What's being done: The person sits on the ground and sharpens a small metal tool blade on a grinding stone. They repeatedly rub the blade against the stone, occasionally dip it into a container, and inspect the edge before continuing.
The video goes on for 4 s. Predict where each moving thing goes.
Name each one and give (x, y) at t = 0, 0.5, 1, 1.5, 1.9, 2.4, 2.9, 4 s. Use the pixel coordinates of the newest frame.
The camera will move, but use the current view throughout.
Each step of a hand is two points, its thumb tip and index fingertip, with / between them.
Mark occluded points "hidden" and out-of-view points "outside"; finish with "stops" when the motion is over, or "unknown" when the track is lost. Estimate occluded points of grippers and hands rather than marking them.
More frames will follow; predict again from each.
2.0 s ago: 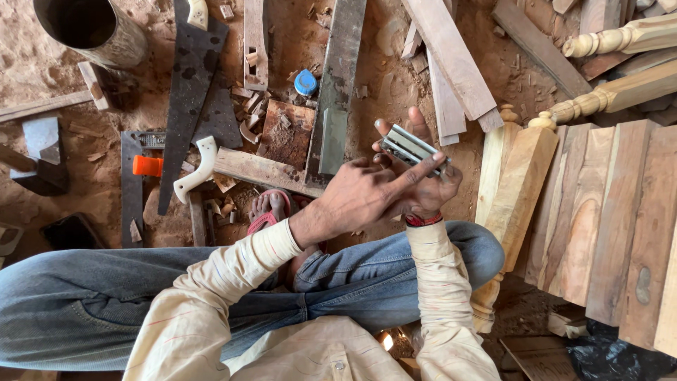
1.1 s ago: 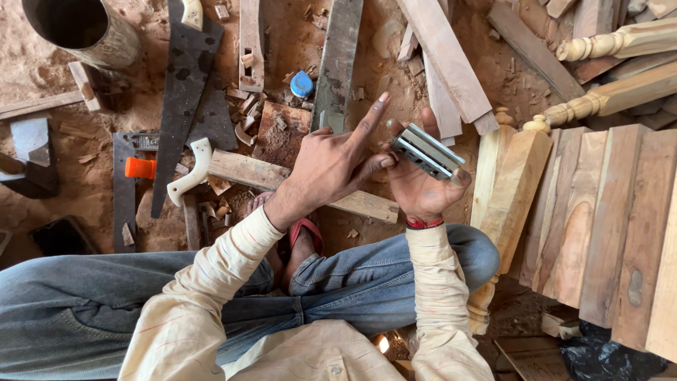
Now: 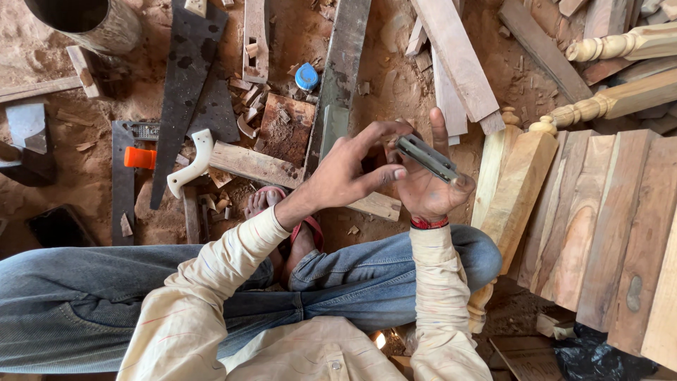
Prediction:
metal sharpening jig with planer blades: (427, 159) (426, 156) (420, 151) (419, 150) (415, 150) (411, 149) (409, 149) (418, 146)
left hand: (402, 173)/(404, 123) (398, 176)/(403, 142) (397, 175)/(406, 134) (404, 188)/(413, 143) (404, 197)/(415, 152) (405, 208)/(419, 160) (405, 212)/(426, 164) (368, 121)/(374, 112)
right hand: (462, 176)/(435, 115) (464, 170)/(431, 109) (456, 166)/(426, 108) (449, 165)/(423, 105) (445, 165)/(423, 105) (439, 165)/(418, 105) (435, 166)/(415, 104) (381, 169)/(478, 173)

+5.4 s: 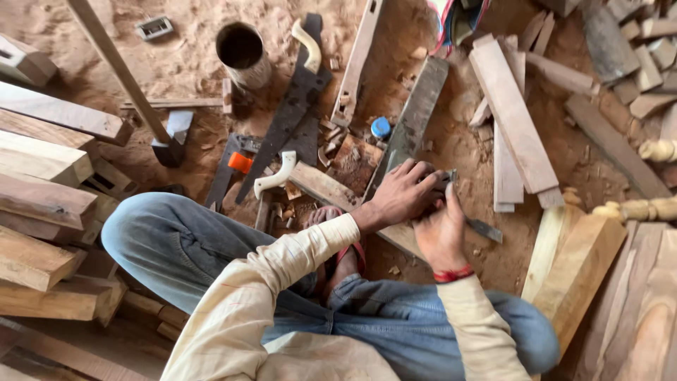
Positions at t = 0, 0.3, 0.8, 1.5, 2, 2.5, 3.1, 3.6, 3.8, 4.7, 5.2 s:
metal sharpening jig with planer blades: (440, 182) (432, 162) (387, 171) (378, 189) (375, 197) (382, 194) (385, 189) (385, 195) (394, 168) (395, 174) (393, 174)
left hand: (436, 199)/(441, 171) (431, 182)/(439, 140) (389, 176)/(390, 156) (369, 204)/(384, 188) (381, 211)/(387, 191) (374, 204)/(387, 189) (383, 196)/(391, 180) (380, 206)/(390, 187) (387, 188)/(398, 172) (385, 192)/(402, 175) (389, 192)/(394, 183)
right hand: (452, 185)/(429, 179) (438, 187)/(426, 180) (409, 209)/(410, 185) (369, 233)/(383, 195) (369, 231)/(389, 195) (368, 237)/(388, 201) (373, 224)/(395, 187) (376, 234)/(395, 198) (380, 210)/(401, 173) (381, 220)/(398, 182) (382, 224)/(401, 189)

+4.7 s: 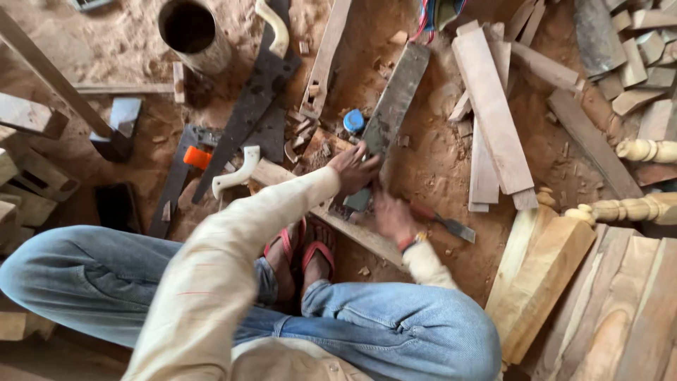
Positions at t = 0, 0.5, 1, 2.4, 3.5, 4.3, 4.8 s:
metal sharpening jig with planer blades: (369, 167) (368, 167) (365, 168) (361, 184) (361, 184) (372, 161) (374, 156)
left hand: (359, 185)/(377, 168) (363, 185)/(369, 176) (360, 188)/(365, 180) (353, 203)/(357, 195) (354, 202)/(364, 190) (364, 177)/(369, 170) (364, 171)/(371, 162)
right hand: (353, 215)/(373, 176) (354, 219)/(375, 183) (350, 215)/(370, 183) (350, 223)/(366, 204) (348, 222)/(367, 186) (355, 205)/(377, 169) (358, 199)/(378, 163)

